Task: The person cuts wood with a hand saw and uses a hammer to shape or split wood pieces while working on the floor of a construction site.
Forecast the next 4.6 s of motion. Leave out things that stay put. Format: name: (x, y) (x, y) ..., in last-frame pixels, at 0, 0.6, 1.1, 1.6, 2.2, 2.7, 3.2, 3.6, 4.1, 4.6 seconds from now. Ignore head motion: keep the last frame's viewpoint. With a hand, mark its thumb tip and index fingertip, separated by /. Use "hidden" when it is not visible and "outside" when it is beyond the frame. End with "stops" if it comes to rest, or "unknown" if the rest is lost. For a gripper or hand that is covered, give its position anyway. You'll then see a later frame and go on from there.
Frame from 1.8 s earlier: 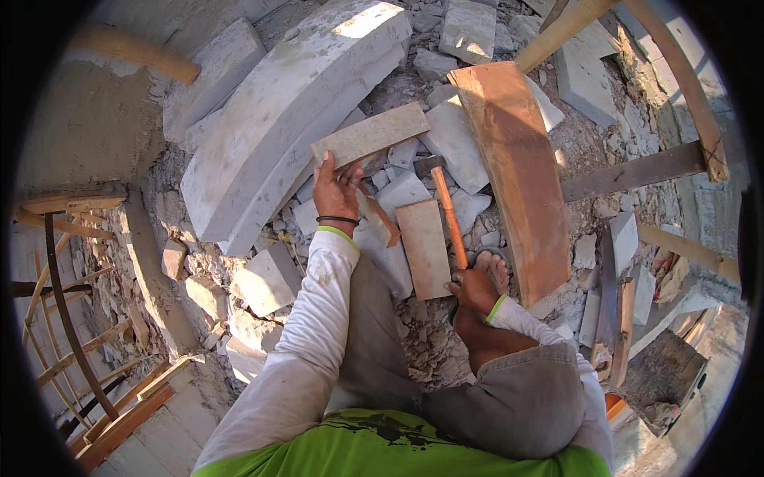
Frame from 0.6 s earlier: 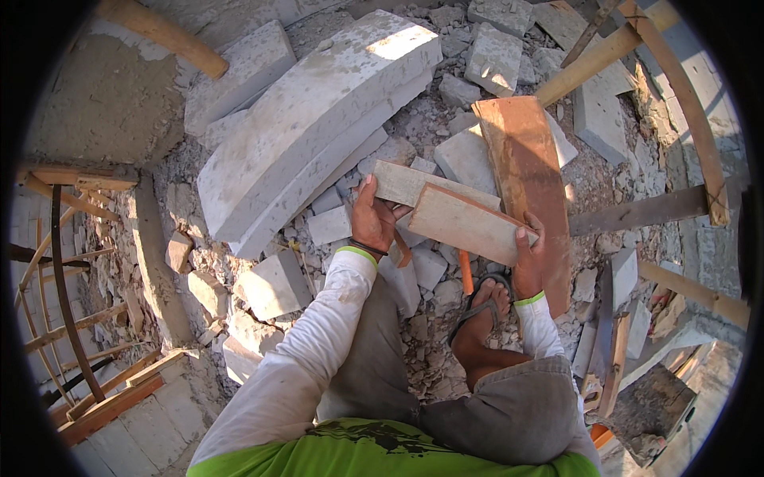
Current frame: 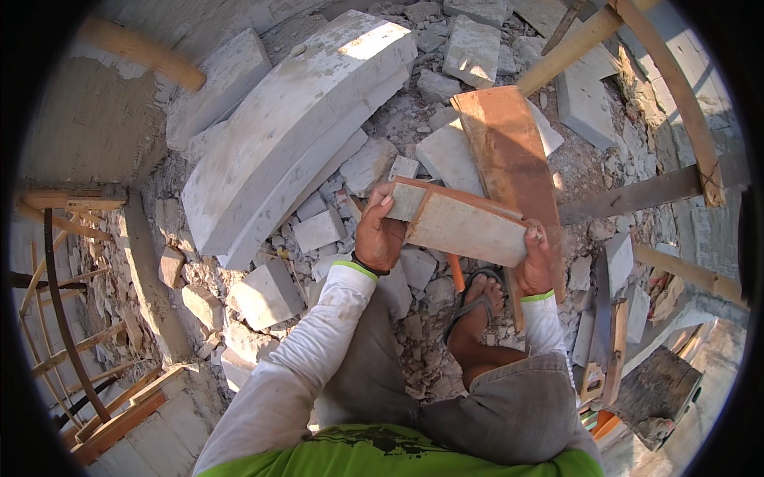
short brown board with tan edge: (444, 194) (463, 208) (467, 207) (449, 197) (449, 226) (455, 212) (445, 212) (469, 215) (460, 217) (454, 217)
short pale board with reddish edge: (467, 227) (475, 237) (471, 235) (448, 228) (434, 235) (430, 229) (429, 221) (434, 234) stops
left hand: (387, 197)/(401, 182) (435, 232)/(412, 202) (433, 235)/(405, 204) (398, 200)/(390, 188) (404, 185)/(416, 183) (415, 197)/(412, 174) (421, 199)/(412, 175) (424, 198)/(419, 178) (416, 192)/(414, 180) (417, 190)/(411, 178)
right hand: (532, 229)/(525, 220) (528, 230)/(530, 219) (522, 225)/(533, 200) (492, 252)/(517, 197) (469, 284)/(470, 226) (466, 271)/(475, 215) (459, 271)/(466, 217) (491, 264)/(476, 240) (487, 257)/(466, 241) (472, 263)/(461, 229)

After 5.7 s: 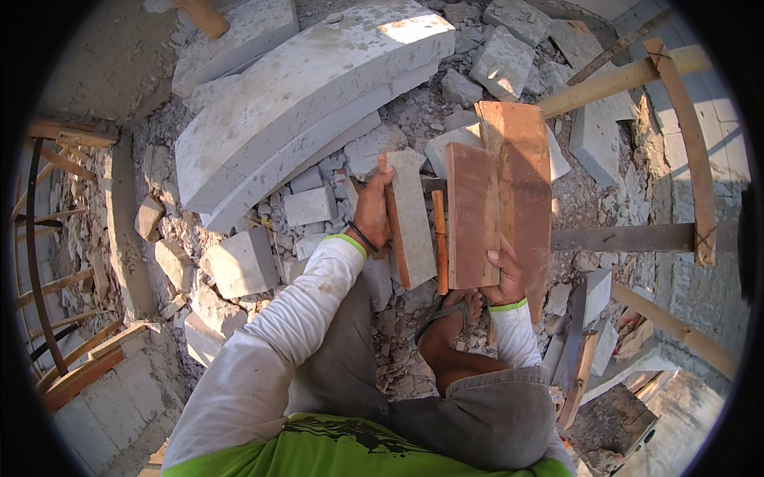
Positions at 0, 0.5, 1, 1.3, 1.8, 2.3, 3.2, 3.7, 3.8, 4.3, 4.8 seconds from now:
short brown board with tan edge: (473, 216) (422, 214) (435, 216) (427, 214) (423, 202) (450, 227) (449, 231) (440, 223) (438, 211) (426, 168) (489, 183)
short pale board with reddish edge: (408, 219) (411, 224) (413, 229) (422, 225) (439, 219) (457, 212) (457, 213) hidden hidden hidden hidden
long wide reddish-brown plank: (524, 203) (524, 203) (524, 203) (524, 203) (524, 203) (524, 203) (524, 203) (521, 206) (521, 210) (558, 279) (533, 308)
left hand: (389, 169)/(412, 170) (376, 167)/(413, 163) (382, 170)/(414, 171) (373, 167)/(411, 161) (390, 180)/(398, 161) (404, 179)/(408, 176) (399, 177)/(408, 187) (403, 201)/(399, 179) (395, 186)/(393, 170) (380, 160)/(375, 153) (478, 164)/(453, 162)
right hand: (493, 253)/(481, 224) (448, 247)/(457, 211) (433, 261)/(458, 213) (434, 268)/(461, 215) (472, 249)/(476, 217) (488, 262)/(504, 227) (484, 260)/(503, 230) (545, 235)/(559, 229) (545, 232)/(562, 229) (562, 319)/(566, 316) (563, 300)/(575, 293)

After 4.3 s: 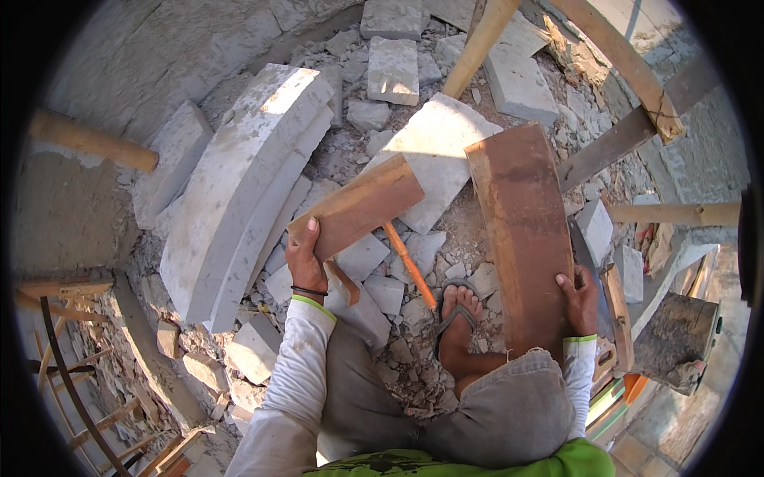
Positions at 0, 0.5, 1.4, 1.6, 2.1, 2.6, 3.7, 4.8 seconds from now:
short brown board with tan edge: (357, 207) (424, 190) (435, 205) (430, 204) (423, 196) (435, 209) (425, 193) (420, 196)
long wide reddish-brown plank: (528, 244) (539, 268) (543, 276) stops
left hand: (311, 222)/(310, 216) (401, 179)/(387, 186) (402, 219)/(370, 213) (395, 213)/(365, 210) (390, 208)/(380, 212) (398, 226)/(384, 204) (384, 213)/(374, 184) (381, 214)/(371, 187)
right hand: (561, 277)/(566, 272) (557, 257)/(568, 243) (476, 202)/(488, 178) (473, 203)/(484, 178) (463, 183)/(470, 162) (478, 198)/(487, 172) (463, 193)/(465, 144) (482, 169)/(473, 164)

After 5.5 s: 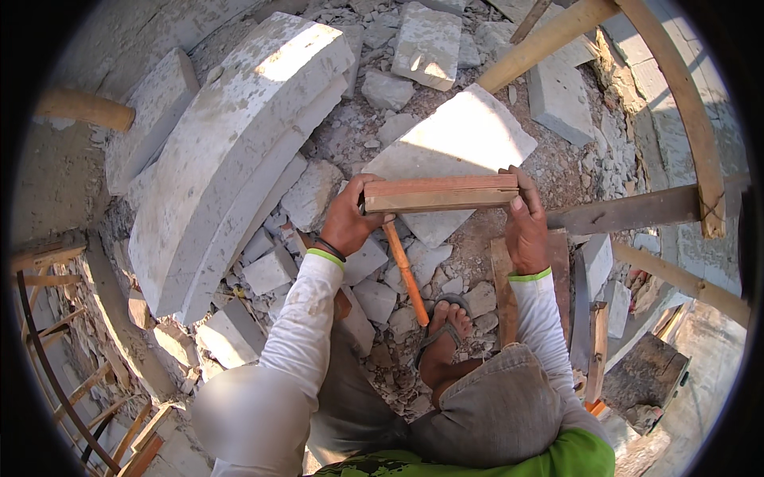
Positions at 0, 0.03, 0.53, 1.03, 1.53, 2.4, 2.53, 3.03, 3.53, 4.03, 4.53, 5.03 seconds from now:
short brown board with tan edge: (441, 200) (440, 200) (446, 208) (446, 206) (464, 201) (492, 284) (494, 289) (487, 279) (485, 272) (476, 256) (475, 245) (469, 253)
short pale board with reddish edge: (441, 185) (440, 184) (445, 193) (444, 190) (456, 181) (482, 272) (485, 277) (476, 266) (474, 260) (462, 245) hidden hidden
left hand: (390, 220)/(381, 185) (390, 220)/(381, 186) (395, 217)/(387, 185) (396, 217)/(386, 178) (422, 235)/(396, 204) (472, 294)/(471, 266) (474, 301)/(473, 270) (467, 291)/(469, 262) (467, 287)/(466, 255) (467, 287)/(462, 243) (462, 284)/(456, 234) (457, 252)/(444, 216)
right hand: (508, 199)/(511, 170) (509, 200)/(512, 169) (503, 212)/(512, 177) (498, 208)/(509, 175) (511, 174)/(520, 153) (510, 279)/(510, 236) (507, 281)/(507, 241) (503, 270)/(501, 231) (498, 260)/(498, 223) (484, 244)/(495, 216) (498, 232)/(490, 212) (486, 235)/(477, 223)

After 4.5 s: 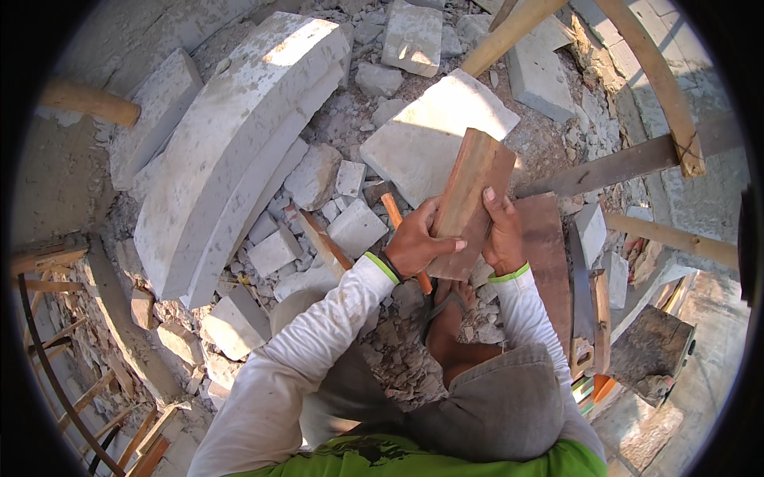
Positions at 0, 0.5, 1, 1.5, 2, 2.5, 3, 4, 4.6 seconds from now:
short brown board with tan edge: (472, 205) (467, 215) (456, 221) (477, 197) (457, 181) (442, 186) (438, 188) (444, 173) (452, 165)
short pale board with reddish edge: hidden hidden hidden hidden (450, 157) (433, 169) (431, 172) hidden hidden
left hand: (462, 241)/(453, 198) (455, 213)/(440, 184) (451, 215)/(432, 178) (443, 209)/(421, 196) (419, 196)/(403, 169) (412, 198)/(407, 160) (411, 197)/(408, 157) (442, 212)/(414, 210) (436, 189)/(426, 159)
right hand: (491, 189)/(482, 176) (481, 195)/(471, 188) (469, 199)/(460, 193) (501, 181)/(489, 173) (503, 175)/(499, 170) (436, 191)/(433, 170) (438, 206)/(431, 179) (445, 133)/(470, 109) (448, 171)/(488, 146)

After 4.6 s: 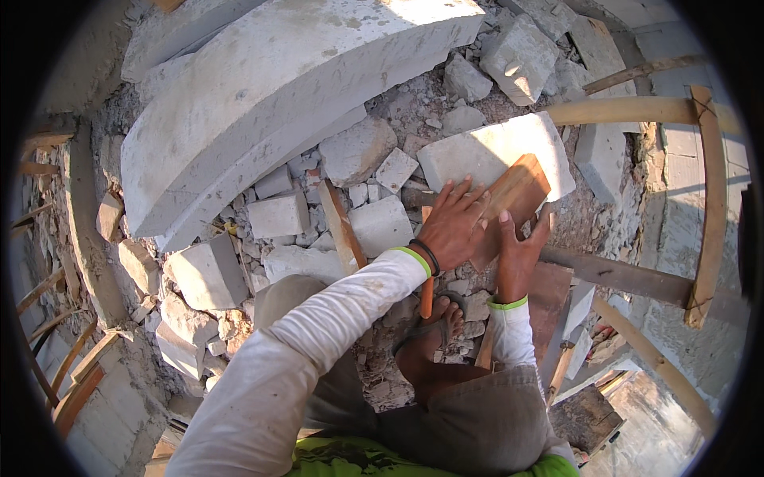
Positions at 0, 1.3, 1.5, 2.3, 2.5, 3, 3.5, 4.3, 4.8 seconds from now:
short brown board with tan edge: (505, 209) (507, 208) (506, 207) (510, 211) (507, 197) (508, 192) (504, 196) (495, 193) (496, 192)
left hand: (480, 225)/(483, 190) (469, 258)/(474, 203) (472, 255)/(471, 201) (485, 233)/(483, 189) (486, 225)/(480, 186) (489, 223)/(478, 182) (472, 197)/(466, 171) (469, 219)/(465, 196) (469, 218)/(467, 199)
right hand: (501, 214)/(543, 205) (499, 194)/(543, 198) (513, 199)/(550, 200) (516, 216)/(535, 206) (516, 203)/(534, 191) (516, 203)/(533, 188) (515, 199)/(534, 186) (508, 203)/(527, 191) (509, 204)/(526, 190)

